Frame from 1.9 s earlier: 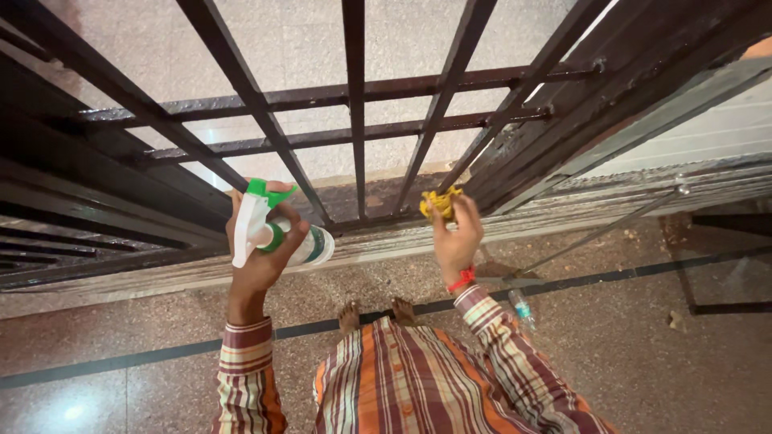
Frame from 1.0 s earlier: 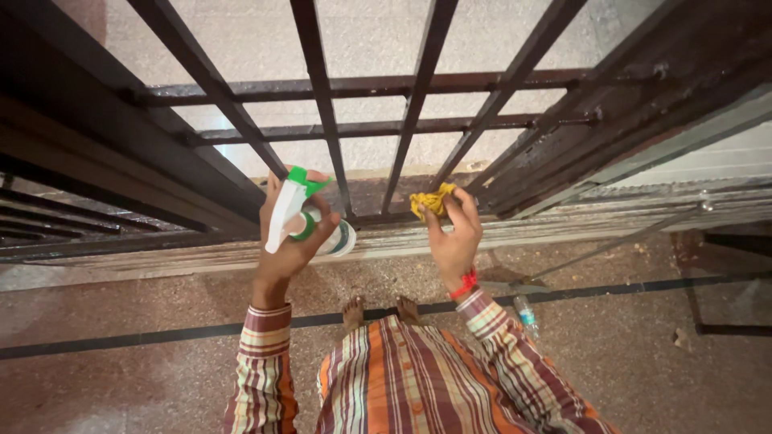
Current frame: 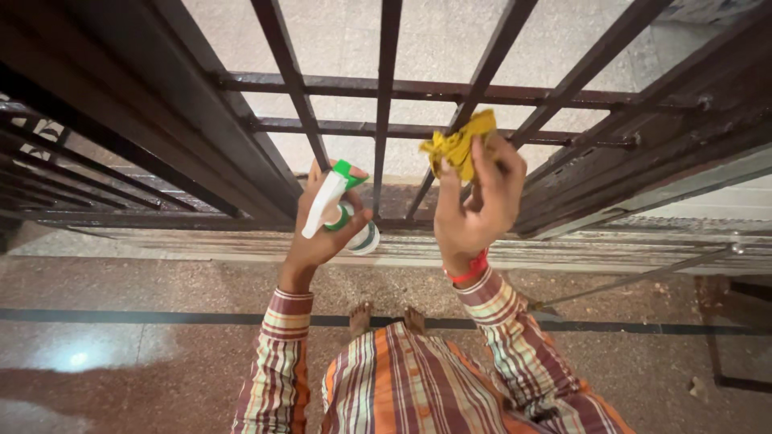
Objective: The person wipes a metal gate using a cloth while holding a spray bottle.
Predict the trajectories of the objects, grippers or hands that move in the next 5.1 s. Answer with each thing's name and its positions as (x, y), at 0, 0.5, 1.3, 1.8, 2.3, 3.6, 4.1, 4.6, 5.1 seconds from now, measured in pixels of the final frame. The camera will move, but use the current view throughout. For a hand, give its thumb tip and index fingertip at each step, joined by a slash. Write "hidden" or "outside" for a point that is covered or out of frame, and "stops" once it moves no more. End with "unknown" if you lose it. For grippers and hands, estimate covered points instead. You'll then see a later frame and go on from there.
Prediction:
clear spray bottle with green and white trigger: (344, 217) (355, 213) (378, 211) (376, 229) (377, 237) (362, 275) (365, 282) (375, 283) (394, 289)
yellow cloth: (460, 145) (484, 154) (438, 167) (457, 175) (462, 181) (374, 207) (424, 256) (435, 265) (437, 263)
left hand: (372, 212)/(364, 178) (386, 212)/(382, 176) (407, 218)/(408, 178) (408, 238)/(410, 201) (403, 243)/(397, 188) (382, 269)/(377, 236) (385, 273)/(383, 248) (395, 277)/(398, 255) (416, 289)/(424, 262)
right hand: (454, 169)/(474, 146) (470, 175)/(494, 160) (430, 180)/(442, 163) (447, 187)/(464, 173) (450, 196)/(472, 185) (374, 220)/(373, 209) (428, 270)/(427, 251) (438, 278)/(439, 260) (438, 278)/(441, 259)

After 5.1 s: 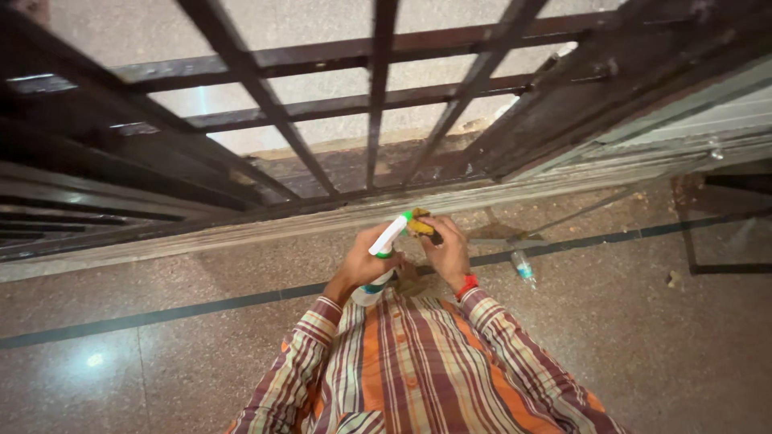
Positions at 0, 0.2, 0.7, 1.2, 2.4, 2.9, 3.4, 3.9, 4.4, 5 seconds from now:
clear spray bottle with green and white trigger: (379, 259) (387, 258) (354, 268) (344, 270) (334, 222) stops
yellow cloth: (420, 223) (424, 226) (414, 225) (409, 224) (443, 179) (451, 183) (456, 177) (448, 173) (468, 170) (495, 150)
left hand: (401, 255)/(405, 227) (404, 253)/(408, 225) (365, 252)/(356, 235) (346, 252)/(332, 235) (353, 210)/(326, 173) (356, 211)/(331, 170) (356, 213)/(338, 175) (356, 214)/(334, 171) stops
right hand: (423, 238)/(423, 218) (424, 238)/(423, 218) (420, 235)/(415, 218) (415, 237)/(411, 221) (450, 187)/(456, 168) (451, 187)/(456, 172) (457, 180)/(460, 165) (451, 180)/(457, 161) (468, 181)/(477, 161) (492, 161)/(496, 142)

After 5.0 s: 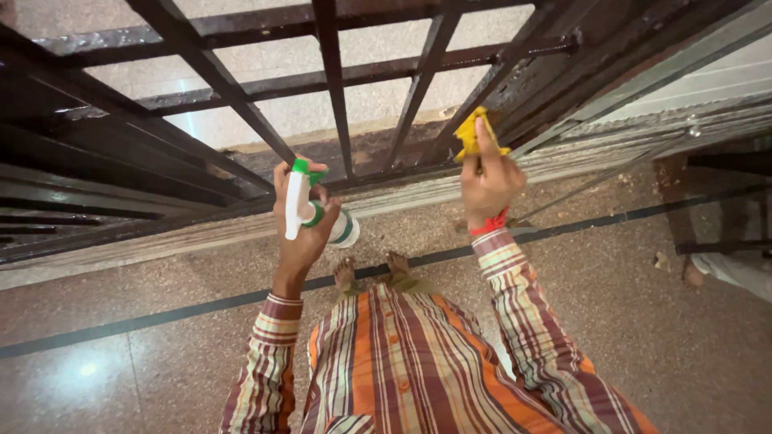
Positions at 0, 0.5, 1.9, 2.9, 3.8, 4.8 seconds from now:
clear spray bottle with green and white trigger: (318, 215) (318, 214) (312, 218) (315, 217) (313, 228) (331, 263)
yellow cloth: (478, 134) (445, 156) (439, 176) (410, 172) (409, 171) (378, 171)
left hand: (339, 202)/(313, 161) (339, 203)/(314, 161) (336, 209)/(319, 175) (338, 209)/(325, 176) (334, 218)/(310, 177) (355, 254)/(344, 223)
right hand: (475, 145)/(478, 126) (448, 165)/(453, 143) (434, 176)/(441, 166) (409, 183)/(411, 160) (409, 183)/(410, 162) (378, 184)/(380, 158)

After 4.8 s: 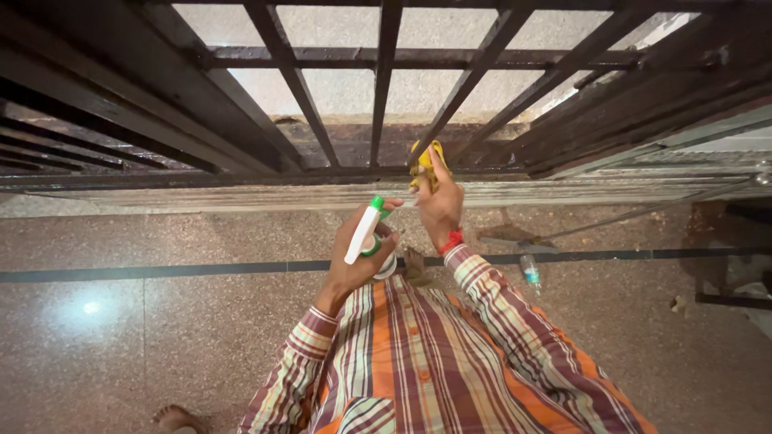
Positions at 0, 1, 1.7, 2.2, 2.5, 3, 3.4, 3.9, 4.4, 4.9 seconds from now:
clear spray bottle with green and white trigger: (373, 244) (379, 250) (378, 248) (361, 253) (364, 249) (363, 246) (358, 251) (357, 254) (351, 258) (355, 261)
yellow cloth: (426, 163) (429, 173) (422, 186) (380, 171) (381, 175) (398, 185) (376, 163) (382, 185) (337, 179) (346, 163)
left hand: (396, 239)/(393, 207) (407, 249)/(406, 214) (406, 248)/(402, 211) (389, 247)/(382, 212) (391, 246)/(386, 211) (389, 243)/(382, 205) (385, 246)/(376, 212) (384, 247)/(375, 213) (375, 251)/(365, 219) (379, 254)/(369, 222)
right hand: (424, 176)/(430, 151) (427, 188)/(435, 160) (418, 197)/(426, 175) (384, 180)/(381, 154) (390, 180)/(386, 158) (396, 189)/(390, 168) (382, 175)/(382, 136) (383, 191)/(371, 166) (348, 189)/(342, 163) (340, 185)/(359, 144)

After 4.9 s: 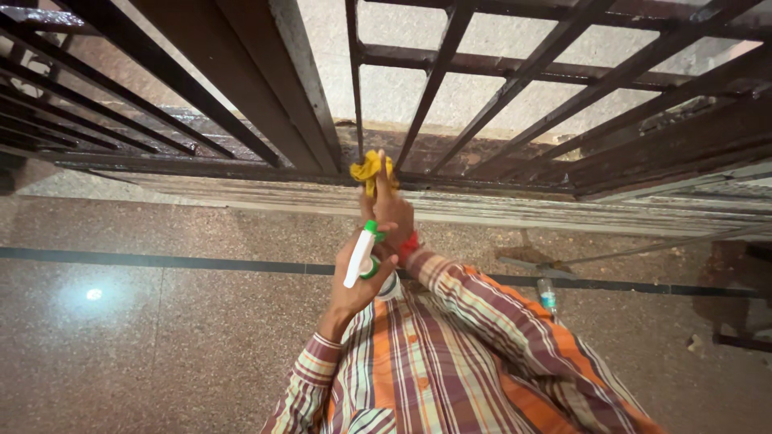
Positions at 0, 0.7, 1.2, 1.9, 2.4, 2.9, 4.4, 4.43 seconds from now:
clear spray bottle with green and white trigger: (373, 264) (363, 268) (362, 260) (356, 267) (358, 264) (360, 265) (346, 96) (339, 95)
yellow cloth: (373, 170) (379, 148) (375, 151) (378, 136) (390, 131) (399, 129) (464, 132) (465, 132)
left hand: (396, 261)/(391, 228) (389, 263)/(380, 230) (388, 257)/(379, 226) (378, 259)/(368, 227) (380, 257)/(371, 224) (383, 258)/(374, 225) (414, 69)/(351, 20) (410, 59)/(344, 6)
right hand: (364, 190)/(388, 154) (381, 157)/(370, 167) (369, 166)/(363, 164) (371, 158)/(369, 146) (383, 148)/(385, 138) (385, 144)/(391, 155) (445, 148)/(445, 144) (444, 149)/(446, 145)

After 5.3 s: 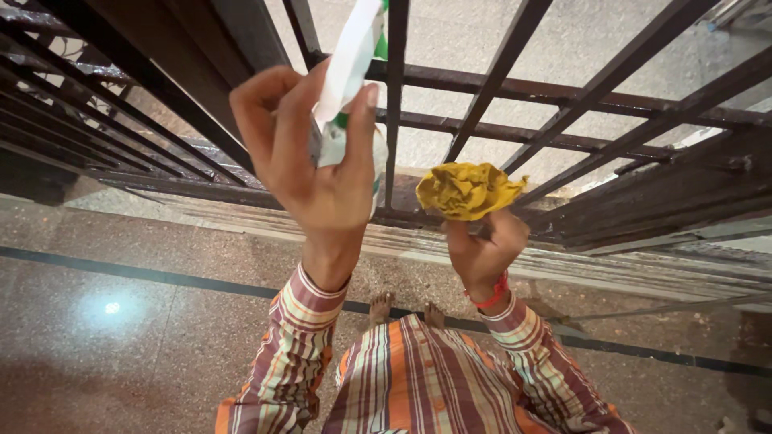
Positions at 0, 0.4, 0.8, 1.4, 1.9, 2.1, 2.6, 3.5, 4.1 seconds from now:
yellow cloth: (468, 192) (614, 173) (444, 158) (441, 175) (445, 146) (429, 167) (413, 155) (411, 200) (413, 202)
left hand: (367, 98)/(330, 73) (328, 168)/(282, 144) (279, 133)/(207, 118) (403, 247)/(388, 224) (439, 164)/(427, 130) (429, 168)/(414, 145) (415, 161)/(395, 139) (417, 202)/(395, 187) (417, 216)/(402, 207)
right hand: (454, 202)/(461, 195) (548, 174)/(634, 147) (472, 160)/(467, 145) (451, 181)/(473, 168) (495, 228)/(490, 218) (543, 252)/(543, 244) (716, 186)/outside (695, 192)/(760, 161) (711, 199)/(762, 166)

